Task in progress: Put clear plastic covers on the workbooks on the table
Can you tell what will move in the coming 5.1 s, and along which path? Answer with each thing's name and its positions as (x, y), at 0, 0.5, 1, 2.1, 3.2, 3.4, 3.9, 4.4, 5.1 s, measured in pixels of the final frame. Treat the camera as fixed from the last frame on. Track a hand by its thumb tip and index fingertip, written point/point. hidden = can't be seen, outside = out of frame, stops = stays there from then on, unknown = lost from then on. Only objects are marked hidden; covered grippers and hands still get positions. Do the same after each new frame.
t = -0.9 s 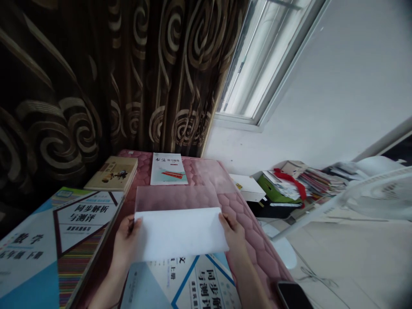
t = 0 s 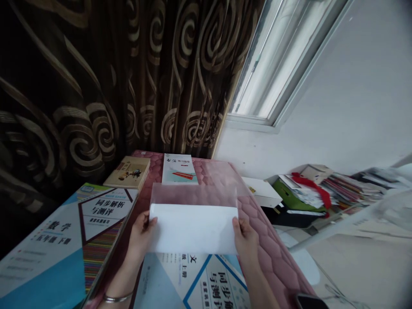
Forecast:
left hand: (158, 217)/(154, 215) (159, 217)/(155, 215) (158, 217)/(155, 220) (155, 218)/(153, 223) stops

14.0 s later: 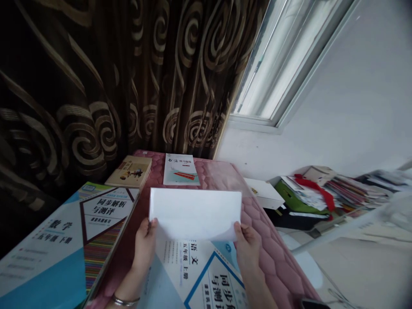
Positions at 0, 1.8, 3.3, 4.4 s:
blue and white Chinese language workbook: (194, 250) (195, 246) (194, 254) (190, 259)
clear plastic book cover: (195, 213) (197, 212) (195, 213) (186, 216)
left hand: (159, 218)/(157, 224) (159, 218)/(158, 221) (159, 218)/(154, 212) (190, 246)/(194, 229)
right hand: (236, 223)/(234, 228) (236, 223)/(238, 233) (232, 216)/(233, 222) (219, 214)/(216, 208)

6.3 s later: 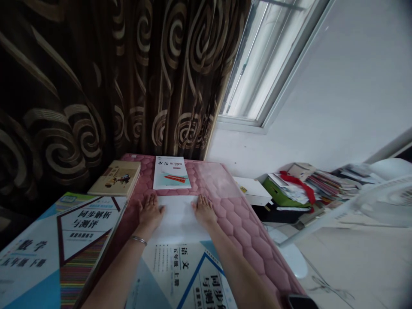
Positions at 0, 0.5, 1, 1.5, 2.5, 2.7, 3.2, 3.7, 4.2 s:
left hand: (162, 206)/(156, 196) (149, 225)/(150, 213) (149, 228)/(150, 216) (147, 226)/(148, 215) (211, 227)/(206, 212) (210, 227)/(205, 212) (194, 222)/(190, 210) (159, 221)/(160, 211) (157, 210)/(154, 198)
right hand: (193, 202)/(200, 195) (188, 203)/(194, 197) (149, 198)/(157, 197) (176, 207)/(182, 210) (205, 195)/(213, 199) (205, 195)/(213, 200) (211, 211)/(216, 212) (189, 209)/(188, 204) (183, 202)/(187, 197)

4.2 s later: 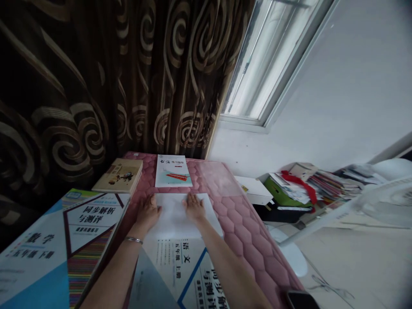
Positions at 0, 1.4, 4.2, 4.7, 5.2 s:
blue and white Chinese language workbook: (182, 249) (187, 258) (188, 252) (197, 256) (196, 249)
clear plastic book cover: (182, 215) (181, 220) (157, 249) (171, 256) (197, 254)
left hand: (159, 207)/(156, 196) (153, 210)/(150, 206) (162, 182)/(173, 179) (179, 189)/(180, 179) (211, 219)/(209, 204)
right hand: (184, 200)/(188, 194) (240, 290)/(244, 296) (166, 202)/(163, 189) unknown

